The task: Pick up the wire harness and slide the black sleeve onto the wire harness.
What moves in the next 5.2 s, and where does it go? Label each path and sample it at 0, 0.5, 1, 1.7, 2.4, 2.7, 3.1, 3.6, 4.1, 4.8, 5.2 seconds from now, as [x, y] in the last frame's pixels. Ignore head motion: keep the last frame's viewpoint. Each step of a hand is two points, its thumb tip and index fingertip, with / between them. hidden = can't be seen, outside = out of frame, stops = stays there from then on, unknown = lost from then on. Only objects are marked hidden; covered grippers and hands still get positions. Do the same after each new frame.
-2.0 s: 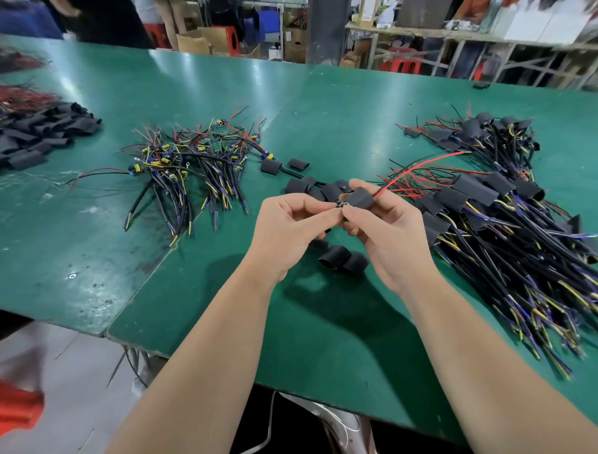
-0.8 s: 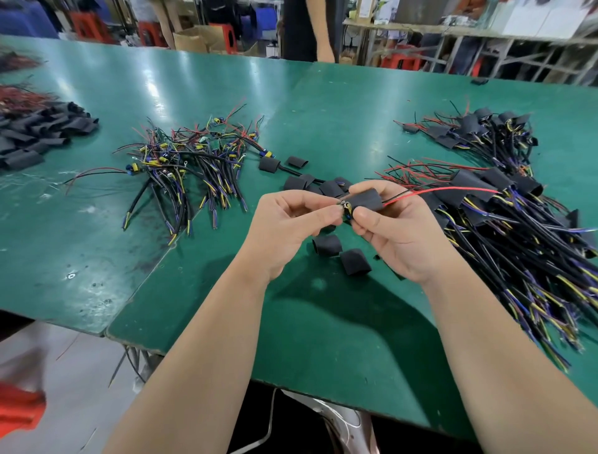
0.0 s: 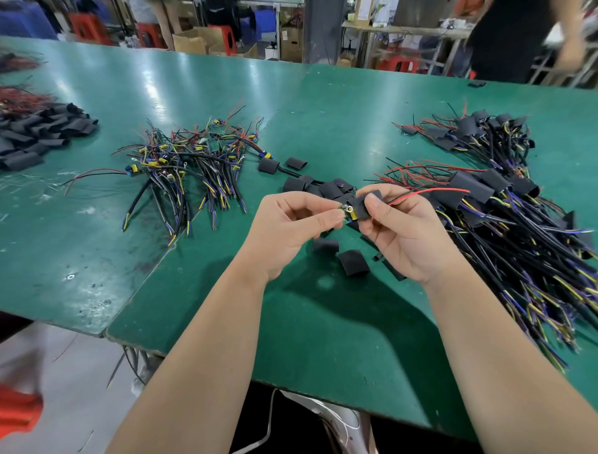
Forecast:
wire harness with red lead: [348, 212] [344, 210] [338, 201] [345, 208] [342, 205] [337, 208] [343, 195] [520, 123] [491, 175] hidden hidden
black sleeve: [366, 205] [358, 201] [357, 199] [364, 205] [356, 195] [353, 200] [363, 188] [502, 114] [471, 168] stops
left hand: [339, 216]/[341, 210] [338, 216]/[337, 210] [335, 210]/[340, 209] [340, 216]/[339, 209] [338, 212]/[334, 210] [335, 211]/[328, 209] [331, 200]/[319, 200] [292, 197]/[296, 206] [245, 203]/[225, 185] [235, 193]/[232, 214] [213, 180]/[186, 151]
right hand: [366, 203]/[360, 197] [363, 199]/[345, 199] [378, 196]/[361, 175] [344, 220]/[348, 203] [370, 186]/[357, 180] [372, 184]/[350, 183] [353, 199]/[376, 199] [496, 129]/[496, 126] [493, 178]/[490, 170] [427, 192]/[414, 186] [413, 199]/[401, 194]

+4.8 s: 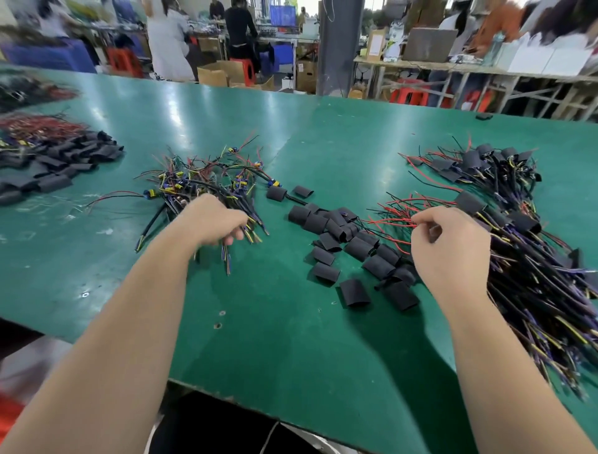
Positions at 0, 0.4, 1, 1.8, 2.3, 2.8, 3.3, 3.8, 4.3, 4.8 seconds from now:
wire harness with red lead: hidden hidden [220, 175] [299, 138] [375, 227] [357, 233] [348, 233] [293, 218] [282, 212] [283, 213]
left hand: [242, 221]/[238, 240] [223, 207]/[200, 179] [219, 196]/[221, 179] [226, 108]/[245, 110] [278, 212]/[275, 195] [340, 229]/[340, 240] [337, 237]/[342, 243] [286, 224]/[290, 230] [276, 219]/[279, 230] [276, 219]/[280, 231]
right hand: [426, 226]/[413, 220] [413, 233]/[401, 227] [400, 239]/[389, 234] [351, 252]/[342, 237] [380, 222]/[381, 207] [389, 212]/[384, 216] [369, 231]/[363, 223] [350, 237]/[344, 224] [304, 230]/[308, 215] [352, 229]/[366, 240]

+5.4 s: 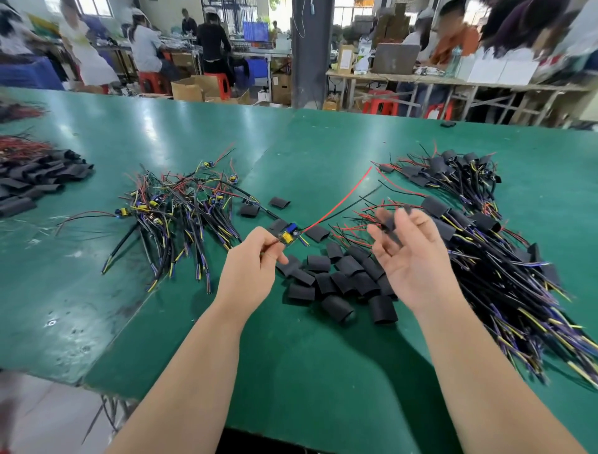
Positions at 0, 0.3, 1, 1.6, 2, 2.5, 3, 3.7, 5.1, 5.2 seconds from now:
wire harness with red lead: [285, 238] [293, 243] [309, 253] [327, 257] [327, 258] [319, 260] [312, 256] [466, 208] hidden hidden
black sleeve: [394, 223] [412, 205] [395, 212] [346, 238] [345, 244] [328, 251] [323, 251] [450, 196] [462, 211] [462, 211]
left hand: [276, 242]/[277, 254] [282, 248]/[284, 260] [299, 258]/[298, 268] [319, 265]/[319, 272] [320, 266]/[319, 272] [320, 261]/[318, 270] [316, 261]/[303, 261] [268, 238]/[273, 248] [305, 297]/[307, 291] [310, 315]/[311, 309]
right hand: [398, 215]/[405, 218] [420, 205]/[413, 196] [401, 212]/[394, 195] [348, 241]/[347, 221] [350, 255]/[345, 229] [339, 252]/[331, 236] [329, 255]/[328, 233] [461, 201]/[459, 203] [343, 229]/[327, 243] [345, 230]/[328, 235]

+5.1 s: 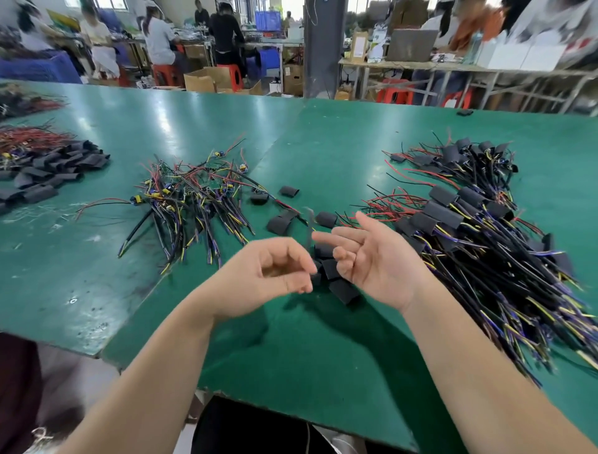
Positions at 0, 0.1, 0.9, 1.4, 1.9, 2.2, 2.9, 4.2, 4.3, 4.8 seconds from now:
wire harness with red lead: [311, 255] [319, 249] [310, 243] [284, 229] [281, 230] [284, 233] [298, 244] [306, 241] [308, 241] [313, 239]
black sleeve: hidden hidden hidden hidden [368, 268] [370, 270] [410, 197] [333, 228] [330, 231] [330, 236]
left hand: [310, 280]/[311, 273] [315, 298]/[315, 291] [314, 218]/[320, 223] [280, 226]/[287, 228] [278, 228]/[283, 235] [281, 231]/[287, 235] [295, 241]/[301, 243] [302, 243]/[304, 244] [304, 244]/[306, 245] [308, 242]/[307, 239]
right hand: [349, 215]/[334, 230] [351, 216]/[335, 221] [330, 246]/[328, 255] [390, 252]/[396, 260] [358, 270]/[362, 255] [355, 277]/[374, 272] [414, 199]/[410, 197] [336, 232]/[339, 222] [335, 233]/[342, 230] [328, 236]/[334, 231]

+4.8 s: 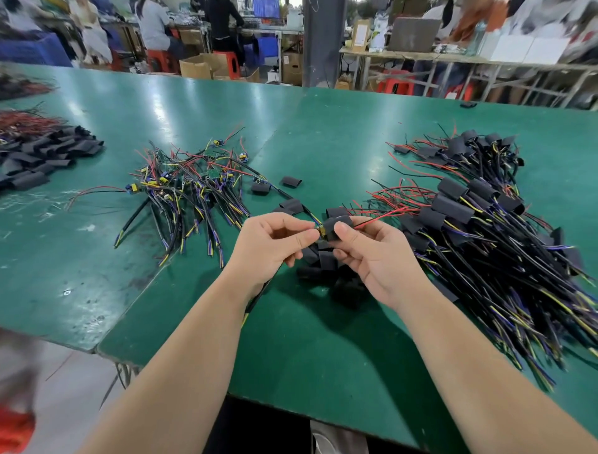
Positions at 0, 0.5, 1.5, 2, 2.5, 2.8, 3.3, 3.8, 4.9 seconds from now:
right hand: [336, 228]/[342, 223] [343, 222]/[343, 224] [349, 224]/[345, 216] [348, 224]/[346, 223] [345, 224]/[343, 220] [347, 220]/[334, 219] [352, 218]/[335, 205] [344, 227]/[334, 210] [323, 239]/[335, 198]

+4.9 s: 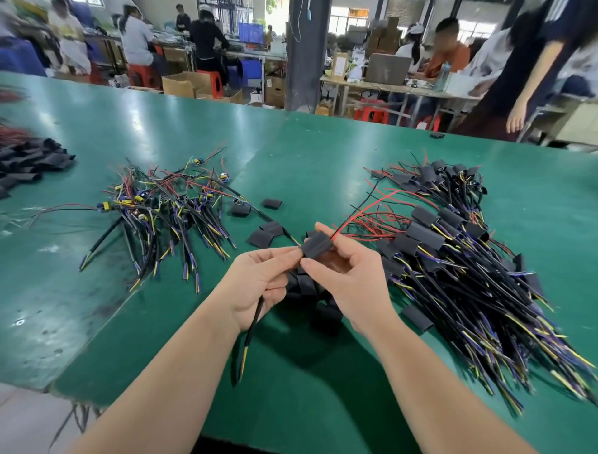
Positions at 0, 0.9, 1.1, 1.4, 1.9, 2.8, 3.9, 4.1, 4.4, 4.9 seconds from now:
wire harness with red lead: [301, 251] [314, 250] [315, 247] [321, 249] [322, 254] [308, 243] [323, 251] [326, 252] [326, 254] [315, 251]
black sleeve: [317, 245] [331, 242] [332, 241] [338, 243] [334, 248] [327, 239] [335, 243] [336, 242] [335, 244] [327, 245]
left hand: [299, 258]/[304, 258] [299, 244]/[303, 246] [306, 247]/[305, 244] [308, 251]/[313, 248] [295, 246]/[314, 252] [298, 241]/[297, 243] [306, 246]/[312, 252] [306, 248]/[314, 252] [305, 245]/[314, 253] [291, 246]/[304, 251]
right hand: [302, 264]/[315, 224] [336, 245]/[331, 226] [337, 247]/[332, 228] [337, 248]/[328, 235] [333, 249]/[325, 240] [344, 238]/[333, 223] [331, 247]/[329, 230] [337, 244]/[328, 233] [335, 244]/[324, 238] [341, 235]/[329, 231]

